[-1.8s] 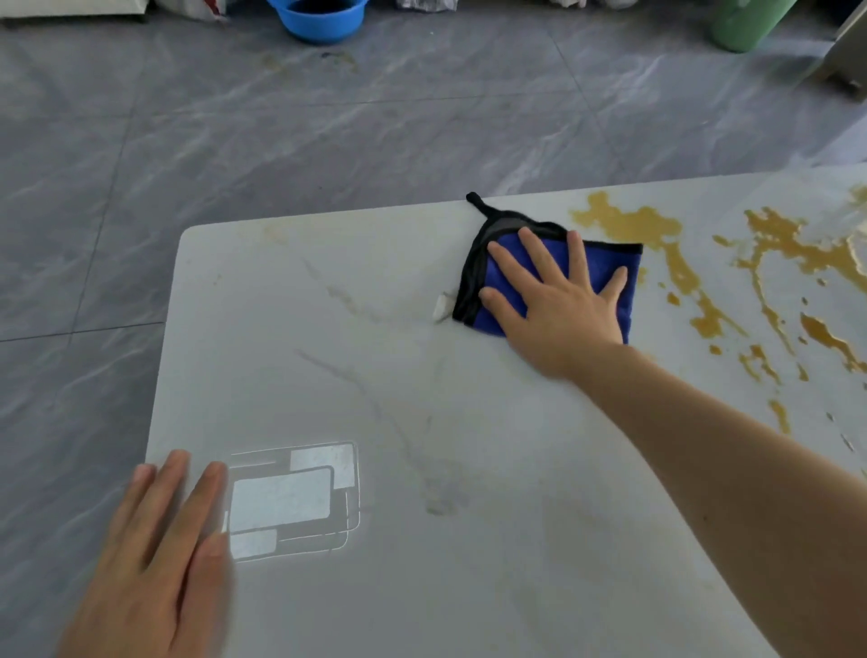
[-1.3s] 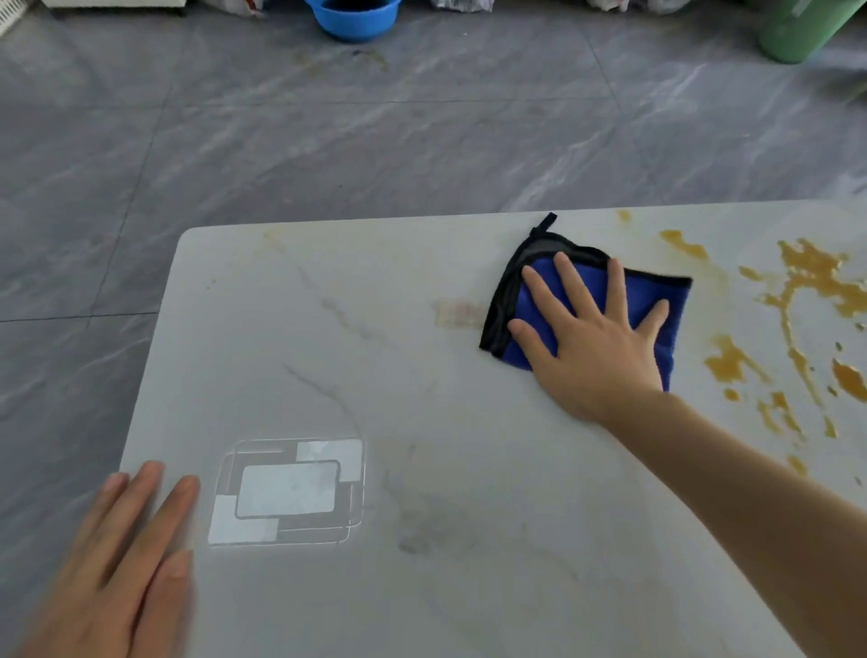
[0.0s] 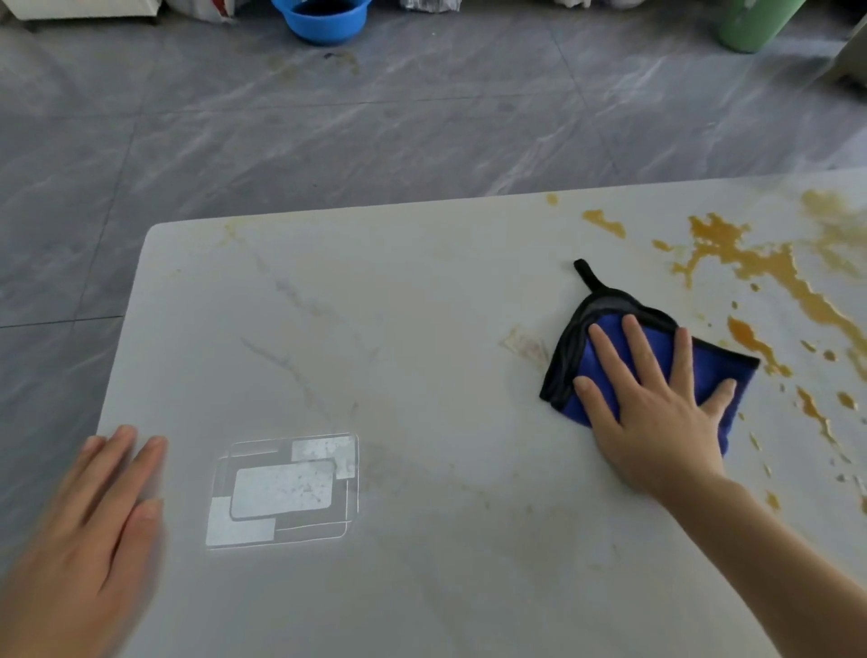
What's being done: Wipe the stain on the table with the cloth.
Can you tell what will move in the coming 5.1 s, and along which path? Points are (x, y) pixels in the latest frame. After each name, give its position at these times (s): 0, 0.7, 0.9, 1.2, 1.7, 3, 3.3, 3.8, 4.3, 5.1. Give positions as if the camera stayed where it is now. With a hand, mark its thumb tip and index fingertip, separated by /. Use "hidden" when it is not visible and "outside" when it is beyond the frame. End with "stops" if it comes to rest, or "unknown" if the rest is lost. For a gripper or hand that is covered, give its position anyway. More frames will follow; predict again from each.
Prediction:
blue cloth with black trim: (646, 376) (652, 367) (616, 341) (569, 235) (604, 285) (761, 238) (832, 250) (804, 248) (730, 322) (706, 376)
left hand: (152, 492)/(145, 449) (482, 367)/(464, 331) (483, 366)/(465, 330) (489, 366)/(472, 320) (486, 368)/(467, 328) (493, 359)/(469, 320) (485, 367)/(464, 324) stops
right hand: (583, 379)/(599, 321) (586, 379)/(603, 319) (553, 355)/(552, 296) (520, 238)/(522, 198) (548, 287)/(554, 239) (700, 244)/(701, 204) (765, 233)/(782, 206) (742, 244)/(749, 210) (674, 336)/(664, 282) (649, 397)/(639, 339)

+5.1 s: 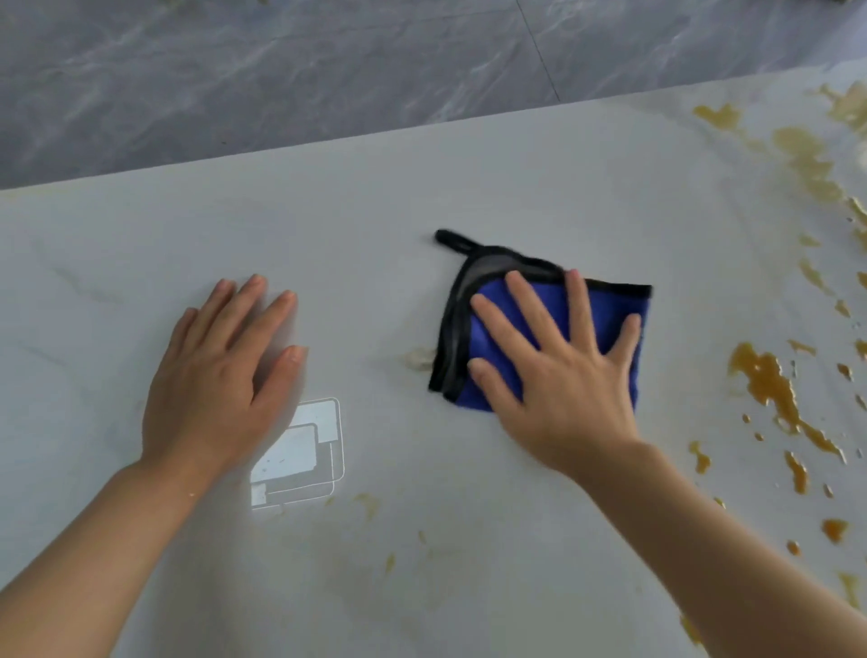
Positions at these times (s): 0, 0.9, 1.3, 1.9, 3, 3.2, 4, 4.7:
blue cloth with black trim: (540, 336) (510, 497) (743, 374) (807, 410) (489, 516) (607, 618) outside outside
left hand: (293, 347)/(285, 295) (290, 348)/(284, 294) (290, 347)/(282, 295) (290, 346)/(280, 295) (291, 348)/(283, 292) (288, 348)/(280, 292) (289, 347)/(281, 292) (287, 519)/(283, 431)
right hand: (474, 365)/(479, 299) (427, 546)/(439, 458) (673, 372)/(690, 311) (729, 408)/(741, 344) (419, 555)/(431, 466) outside/(526, 555) outside/(575, 645) outside/(509, 622)

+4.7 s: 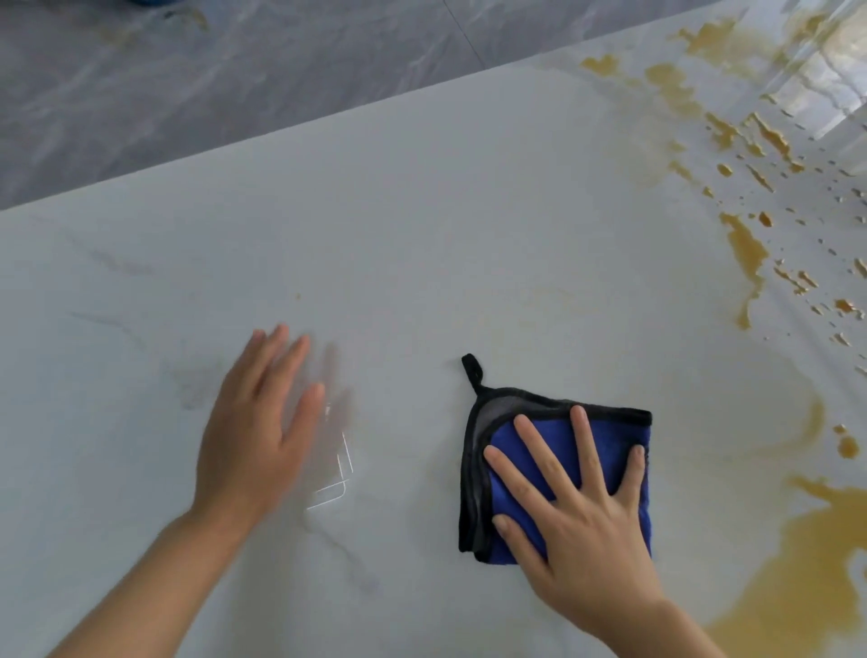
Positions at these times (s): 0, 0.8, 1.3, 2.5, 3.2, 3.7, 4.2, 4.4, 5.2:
blue cloth with black trim: (557, 479) (568, 530) (527, 499) (747, 446) outside outside outside outside (793, 535)
left hand: (315, 381)/(300, 336) (398, 626)/(370, 562) (411, 628)/(370, 556) (416, 634)/(363, 558) (411, 638)/(363, 558) (418, 652)/(366, 559) (405, 649)/(365, 558) (418, 650)/(364, 559) (399, 636)/(362, 554)
right hand: (497, 516)/(492, 451) (527, 561)/(509, 503) (477, 545)/(469, 471) (683, 460)/(686, 394) outside/(577, 608) outside/(583, 627) outside/(561, 634) outside (718, 561)/(713, 483)

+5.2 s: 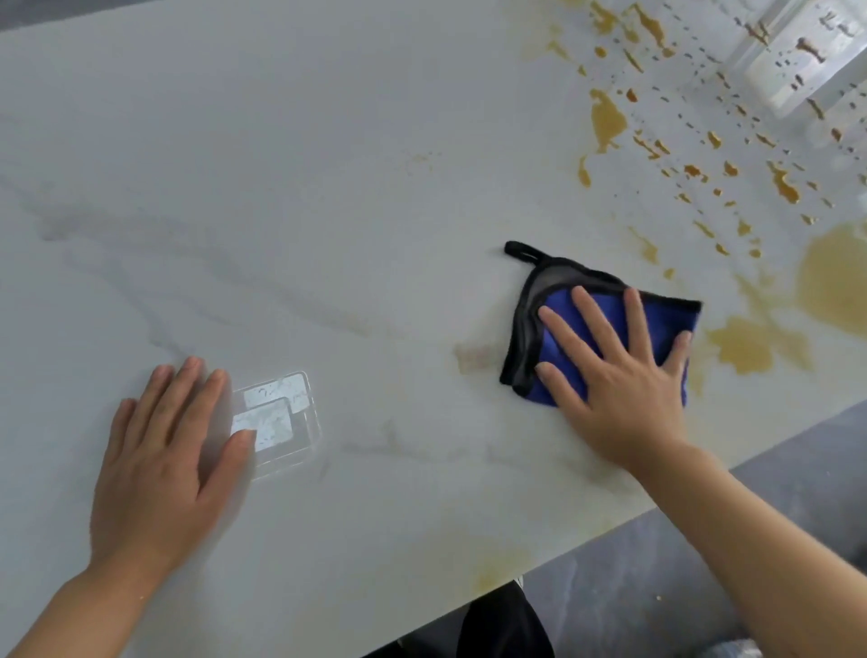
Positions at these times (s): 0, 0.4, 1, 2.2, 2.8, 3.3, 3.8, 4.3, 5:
blue cloth with black trim: (601, 339) (580, 399) (679, 383) (797, 331) (829, 249) (843, 211) (823, 204) (681, 228) (620, 168)
left hand: (238, 431)/(218, 374) (251, 426)/(224, 380) (248, 426)/(222, 381) (571, 291)/(512, 270) (564, 287)/(509, 269) (566, 287)/(511, 270) (569, 285)/(513, 268) (573, 279)/(519, 262) (561, 285)/(513, 257)
right hand: (539, 369)/(544, 306) (517, 429)/(519, 371) (615, 406)/(631, 340) (741, 357)/(722, 317) (770, 275)/(765, 230) (779, 235)/(775, 190) (773, 232)/(750, 196) (645, 255)/(622, 214) (586, 193)/(561, 158)

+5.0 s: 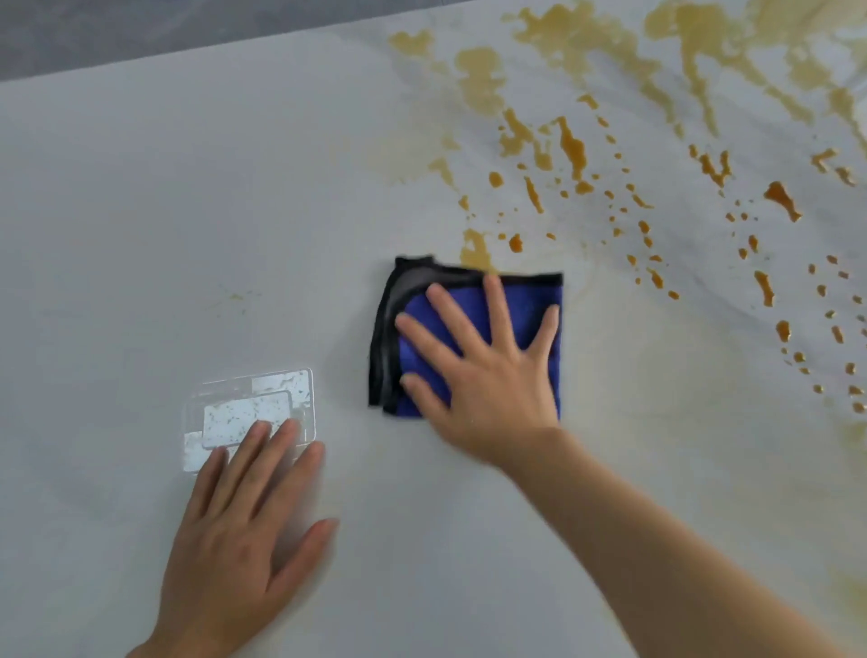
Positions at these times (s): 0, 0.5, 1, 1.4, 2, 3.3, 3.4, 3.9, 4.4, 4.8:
blue cloth with black trim: (469, 342) (461, 346) (531, 332) (646, 243) (614, 210) (546, 267) (518, 259) (547, 112) (439, 115) (456, 143)
left hand: (327, 504)/(312, 436) (326, 508)/(317, 442) (326, 501)/(316, 443) (326, 506)/(312, 436) (327, 507)/(316, 442) (329, 213)/(305, 183) (330, 214)/(304, 186) (335, 202)/(305, 190) (336, 201)/(309, 191) (333, 197)/(312, 198)
right hand: (409, 375)/(406, 315) (397, 382)/(402, 323) (465, 368)/(477, 309) (583, 254)/(602, 206) (560, 232)/(567, 184) (489, 310)/(487, 266) (462, 300)/(461, 255) (491, 133)/(496, 90) (391, 133)/(385, 90) (402, 170)/(406, 131)

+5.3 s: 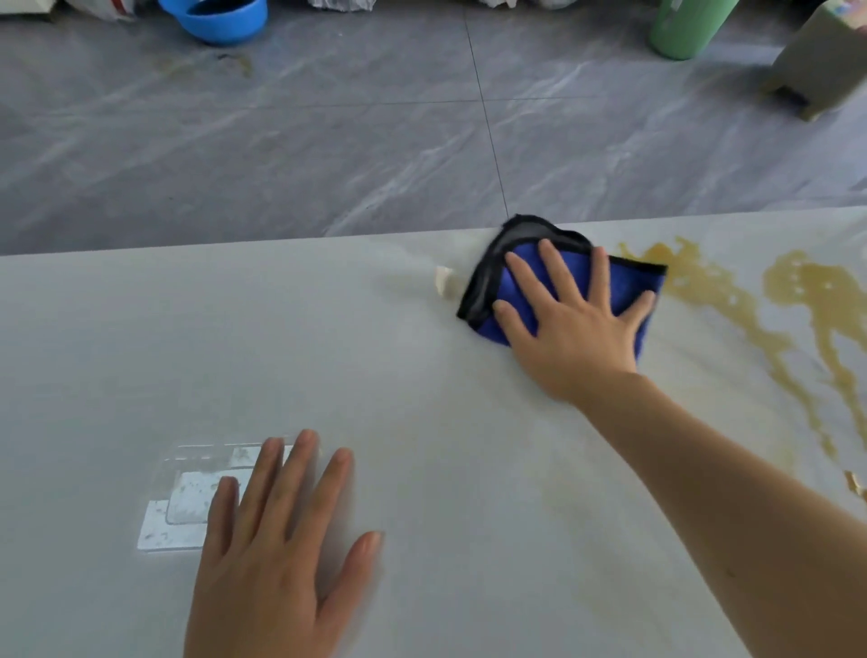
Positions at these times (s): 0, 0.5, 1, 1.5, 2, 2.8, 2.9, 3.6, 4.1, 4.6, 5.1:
blue cloth with black trim: (562, 292) (481, 293) (666, 354) (769, 296) (752, 324) (808, 439) (839, 506) (848, 530) (854, 532) (822, 528) (806, 490)
left hand: (372, 522)/(344, 462) (378, 520)/(347, 452) (379, 524)/(342, 464) (371, 533)/(342, 458) (368, 529)/(350, 449) (371, 526)/(334, 452) (374, 527)/(332, 454) (365, 533)/(334, 451) (377, 531)/(346, 449) (667, 421)/(628, 357) (693, 405)/(652, 346)
right hand: (498, 303)/(511, 252) (420, 311)/(423, 255) (597, 372)/(610, 306) (700, 298)/(710, 253) (685, 338)/(680, 282) (732, 450)/(727, 381) (749, 523)/(745, 437) (767, 553)/(753, 460) (773, 559)/(758, 462) (741, 551)/(729, 478) (740, 512)/(720, 442)

